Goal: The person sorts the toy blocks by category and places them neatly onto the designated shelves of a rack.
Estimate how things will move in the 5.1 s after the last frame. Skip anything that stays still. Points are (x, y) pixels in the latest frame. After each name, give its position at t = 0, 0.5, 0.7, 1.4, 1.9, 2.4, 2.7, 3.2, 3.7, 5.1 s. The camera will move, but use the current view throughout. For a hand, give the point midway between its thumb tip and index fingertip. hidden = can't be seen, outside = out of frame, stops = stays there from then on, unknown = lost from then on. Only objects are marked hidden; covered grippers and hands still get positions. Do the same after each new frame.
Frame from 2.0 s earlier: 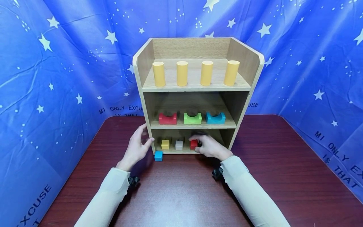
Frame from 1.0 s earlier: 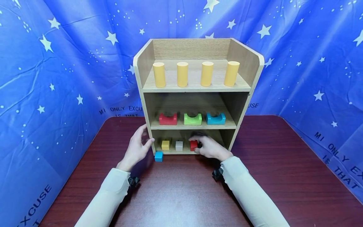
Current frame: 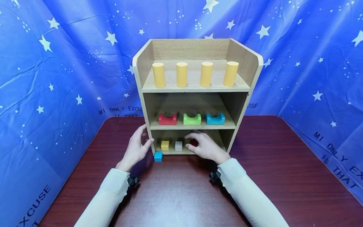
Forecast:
right hand: (188, 142) (182, 147) (180, 149) (169, 155) (164, 156) (163, 156) (162, 157) (163, 160) (164, 160) (164, 163)

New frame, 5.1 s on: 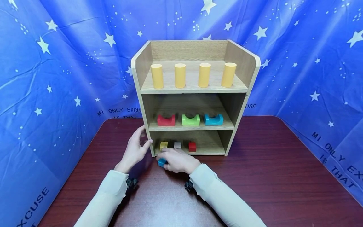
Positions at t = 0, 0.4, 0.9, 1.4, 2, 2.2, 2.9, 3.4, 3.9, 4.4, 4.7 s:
small blue cube block: (162, 162) (163, 163) (165, 163) (172, 160) (182, 155) (185, 154) (196, 146) (202, 145) (204, 146) stops
right hand: (163, 164) (163, 165) (165, 164) (172, 162) (183, 157) (186, 156) (198, 148) (203, 145) stops

